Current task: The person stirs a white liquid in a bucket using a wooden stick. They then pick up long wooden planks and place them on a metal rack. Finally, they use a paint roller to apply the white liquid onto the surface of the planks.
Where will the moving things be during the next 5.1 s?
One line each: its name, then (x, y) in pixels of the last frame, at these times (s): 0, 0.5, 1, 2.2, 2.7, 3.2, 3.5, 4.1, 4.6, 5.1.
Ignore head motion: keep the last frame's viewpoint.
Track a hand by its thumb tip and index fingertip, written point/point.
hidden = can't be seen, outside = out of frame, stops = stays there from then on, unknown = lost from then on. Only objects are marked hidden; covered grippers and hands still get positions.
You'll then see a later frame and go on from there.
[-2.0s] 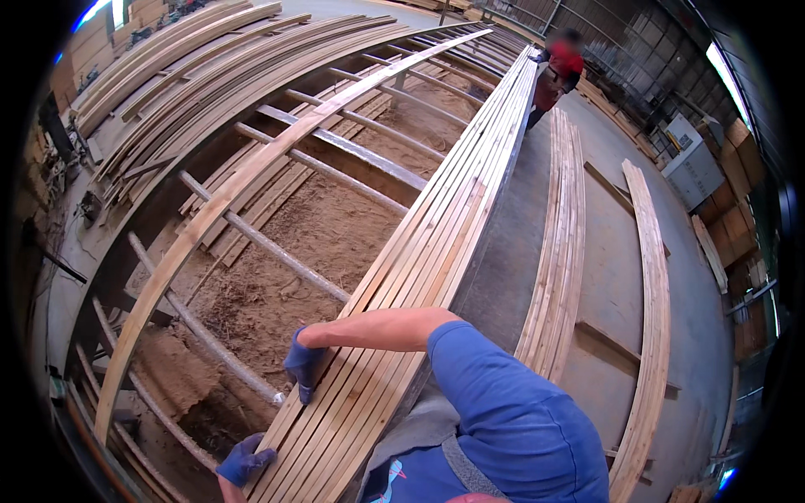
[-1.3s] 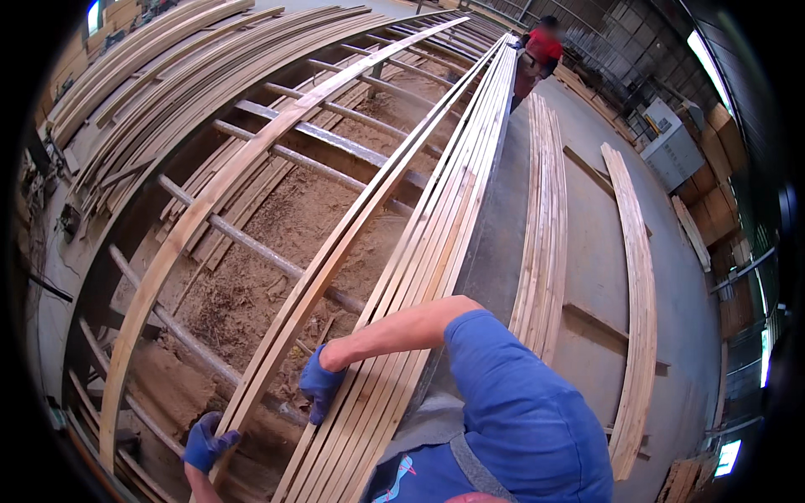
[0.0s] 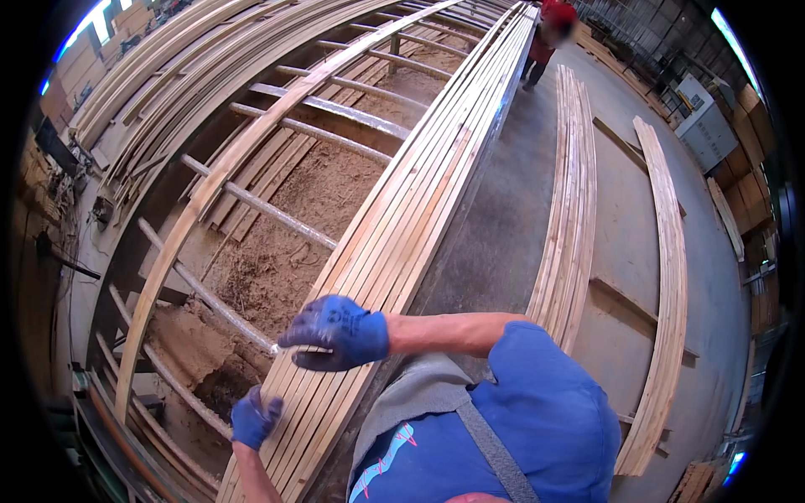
teal glue roller with box reservoir: hidden hidden hidden hidden outside outside outside outside (269, 439) outside
pair of long wooden planks: (374, 202) (367, 213) (326, 265) (383, 176) hidden hidden hidden hidden hidden hidden
bundle of long wooden planks: (409, 216) (402, 231) (374, 259) (420, 200) (318, 305) stops
left hand: (277, 397)/(264, 395) (256, 385)/(259, 388) (259, 373)/(257, 373) (251, 390)/(249, 386) (270, 432)/(248, 428) (496, 488)/(497, 482) (515, 470)/(517, 458) (458, 483)/(457, 471) (451, 456)/(454, 446) (446, 477)/(447, 466)
right hand: (302, 360)/(289, 344) (283, 319)/(299, 315) (287, 300)/(294, 302) (311, 319)/(290, 290) (304, 383)/(280, 380) (353, 500)/(340, 495) outside outside (296, 365)/(291, 359) outside

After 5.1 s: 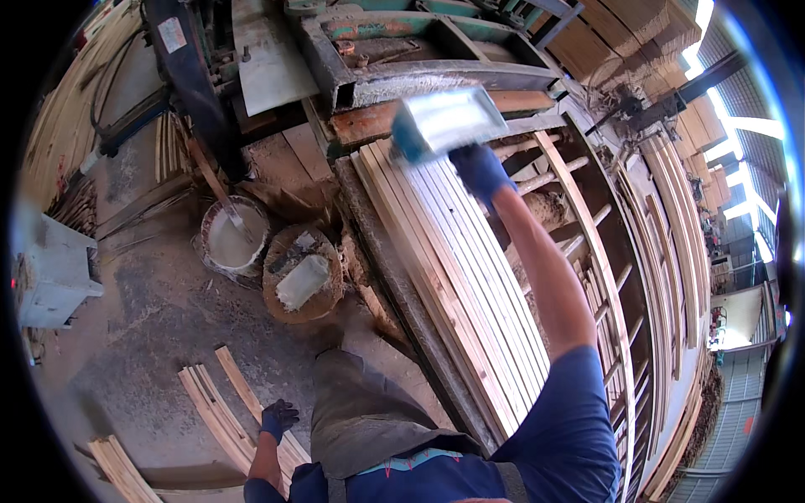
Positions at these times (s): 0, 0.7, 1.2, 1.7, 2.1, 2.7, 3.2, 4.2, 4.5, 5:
teal glue roller with box reservoir: (447, 124) (553, 421) (521, 342) (414, 124) (447, 125) (542, 301) (594, 469) outside outside outside
left hand: (281, 399)/(292, 405) (309, 404)/(313, 403) (298, 398)/(304, 400) (271, 376)/(282, 379) (290, 389)/(299, 392) (363, 396)/(366, 395) (430, 457)/(433, 459) outside outside outside
right hand: (454, 151)/(458, 158) (542, 428)/(540, 416) (524, 358)/(519, 351) (435, 163)/(439, 164) (464, 169)/(460, 167) (538, 317)/(534, 310) (584, 460)/(582, 454) outside outside outside

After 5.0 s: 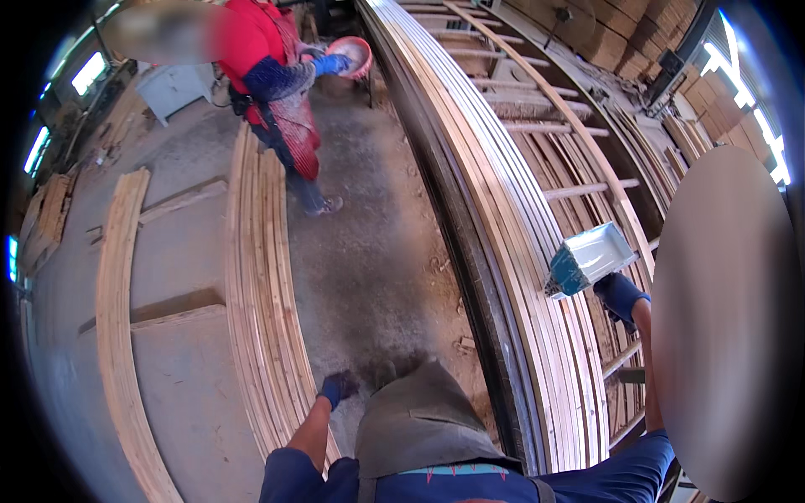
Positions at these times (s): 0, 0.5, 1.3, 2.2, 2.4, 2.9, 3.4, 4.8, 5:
teal glue roller with box reservoir: (590, 260) (611, 357) (623, 479) outside hidden hidden hidden hidden hidden
left hand: (343, 376)/(352, 380) (363, 472)/(371, 474) outside outside outside unknown
right hand: (594, 284)/(593, 290) (610, 382)/(610, 380) (609, 492)/(606, 487) outside unknown

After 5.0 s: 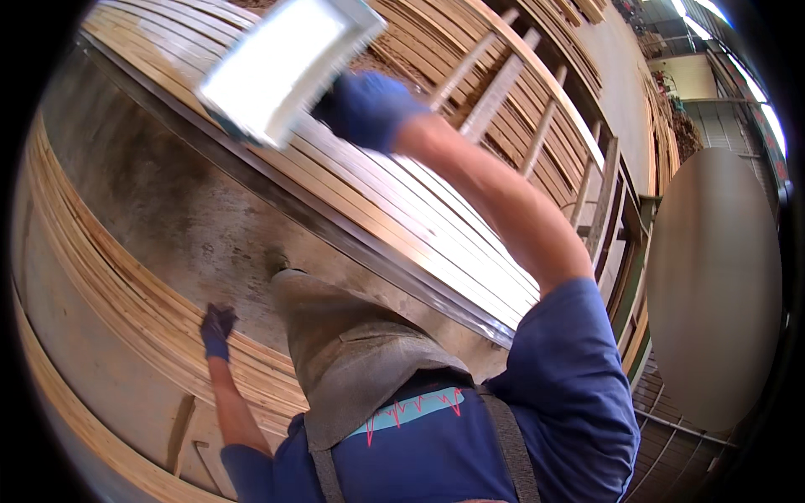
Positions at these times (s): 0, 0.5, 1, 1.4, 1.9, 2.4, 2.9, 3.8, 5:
teal glue roller with box reservoir: (287, 67) (565, 340) (549, 249) (553, 243) (594, 336) (539, 272) (586, 328) (502, 255) (586, 323)
left hand: (216, 305)/(228, 303) (312, 324)/(316, 329) (311, 358)/(318, 359) (352, 372)/(359, 372) (382, 383)/(385, 386) (363, 377)/(367, 380) (356, 389)/(362, 389) (325, 365)/(331, 365) (368, 391)/(372, 389)
right hand: (329, 107)/(336, 108) (561, 360)/(562, 349) (553, 284)/(549, 274) (555, 271)/(550, 262) (591, 353)/(591, 348) (547, 303)/(546, 299) (583, 345)/(583, 338) (516, 292)/(516, 285) (577, 345)/(581, 335)

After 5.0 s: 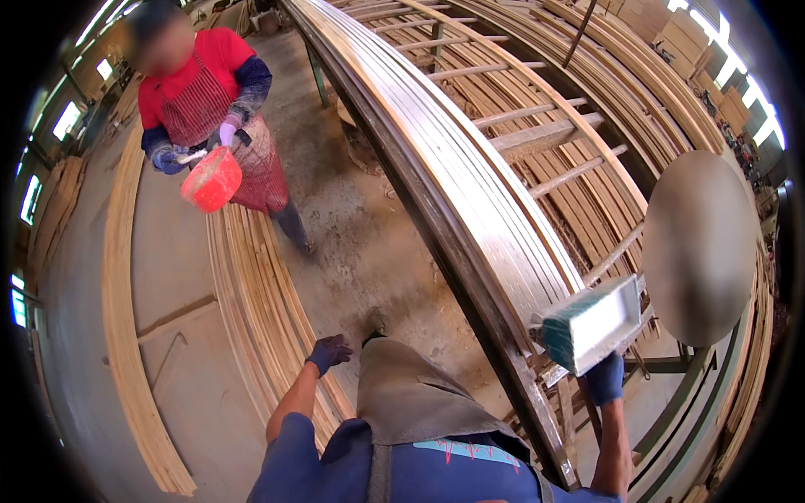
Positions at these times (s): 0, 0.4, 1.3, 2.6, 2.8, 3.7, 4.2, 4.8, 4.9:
teal glue roller with box reservoir: (594, 324) (546, 279) (379, 66) (428, 103) (399, 96) (386, 72) (347, 26) (313, 4) (310, 3)
left hand: (344, 335)/(349, 343) (311, 343)/(317, 349) (324, 179)/(327, 183) (351, 76)/(356, 65) (355, 83)/(363, 70) (303, 102)/(305, 101) (295, 78)/(298, 79) (256, 76)/(256, 80) (258, 67)/(258, 71)
right hand: (581, 357)/(588, 346) (550, 309)/(551, 306) (382, 81)/(392, 85) (416, 119)/(422, 126) (388, 108)/(400, 112) (383, 76)/(384, 79) (345, 30)/(348, 32) (311, 8)/(317, 10) (308, 6)/(313, 7)

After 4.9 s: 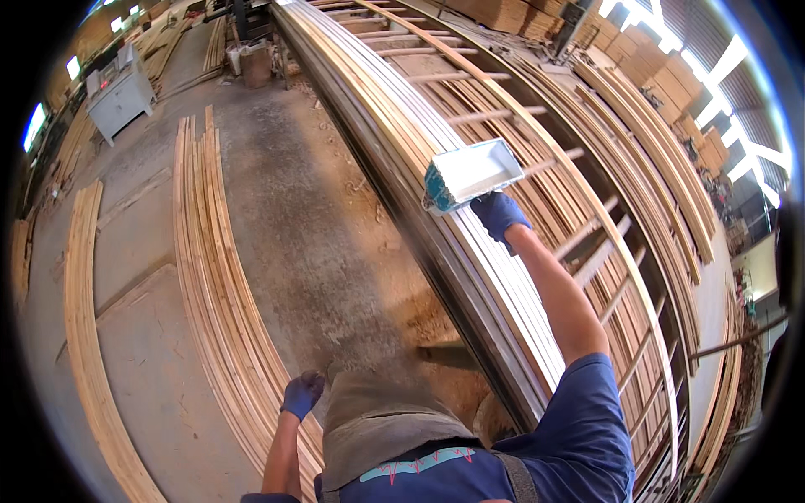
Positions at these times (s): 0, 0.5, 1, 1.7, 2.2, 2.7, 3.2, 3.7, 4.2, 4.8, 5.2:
teal glue roller with box reservoir: (470, 175) (380, 72) (361, 50) (447, 171) (372, 77) (315, 13) (356, 40) (371, 58) (318, 7) (325, 19) (324, 25)
left hand: (324, 380)/(320, 376) (297, 212)/(299, 210) (273, 122)/(275, 121) (332, 50)/(338, 44) (319, 37)/(324, 31) (260, 77)/(262, 79) (225, 128)/(226, 132) (250, 97)/(251, 101) (222, 107)/(224, 109) (229, 92)/(230, 95) (237, 85)/(237, 88)
right hand: (473, 197)/(479, 196) (383, 84)/(386, 84) (359, 63)/(364, 66) (430, 176)/(437, 179) (365, 80)/(370, 80) (315, 19)/(320, 21) (346, 45)/(349, 47) (357, 62)/(362, 66) (316, 12)/(318, 14) (319, 21)/(323, 22) (319, 24)/(321, 25)

